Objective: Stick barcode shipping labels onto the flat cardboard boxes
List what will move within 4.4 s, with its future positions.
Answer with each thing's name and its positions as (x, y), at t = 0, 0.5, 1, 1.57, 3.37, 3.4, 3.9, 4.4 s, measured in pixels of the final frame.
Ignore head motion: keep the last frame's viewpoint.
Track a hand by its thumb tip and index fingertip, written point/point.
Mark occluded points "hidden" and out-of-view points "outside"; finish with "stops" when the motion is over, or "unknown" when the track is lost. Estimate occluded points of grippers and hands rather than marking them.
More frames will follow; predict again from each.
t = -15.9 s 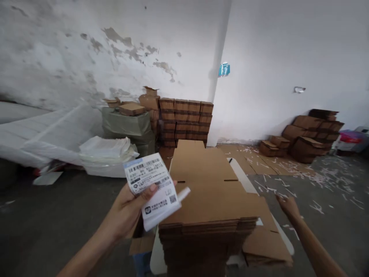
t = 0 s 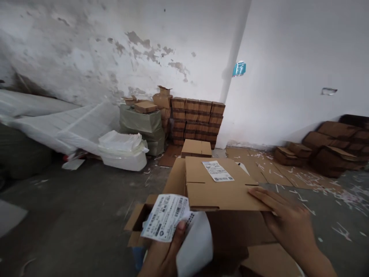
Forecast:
strip of shipping labels: (176, 227) (178, 227) (176, 229) (171, 232) (159, 225) (160, 223) (165, 216) (170, 208)
flat cardboard box: (222, 185) (319, 164) (265, 251) outside hidden hidden hidden hidden
flat cardboard box: hidden hidden hidden hidden (198, 212) (198, 212) (209, 204) hidden
barcode shipping label: hidden hidden hidden (159, 232) (257, 241) (257, 241) (257, 241) hidden
barcode shipping label: hidden hidden hidden hidden (164, 219) (162, 210) (201, 181) hidden
left hand: (180, 231)/(181, 213) (177, 223)/(177, 218) unknown
right hand: (268, 205)/(250, 192) (330, 198)/(331, 203) (275, 249)/(271, 238) (184, 211)/(175, 212) (181, 208)/(178, 217) (186, 195)/(185, 204) (205, 191)/(210, 175) unknown

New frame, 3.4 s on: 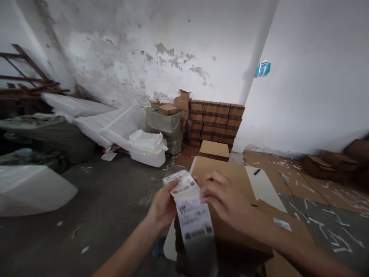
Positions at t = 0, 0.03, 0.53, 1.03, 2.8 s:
strip of shipping labels: (187, 208) (185, 208) (190, 202) (195, 196) (204, 194)
barcode shipping label: (190, 204) (189, 197) (220, 179) hidden hidden
right hand: (208, 194)/(206, 202) (213, 185)/(211, 192) (225, 188)/(229, 174) unknown

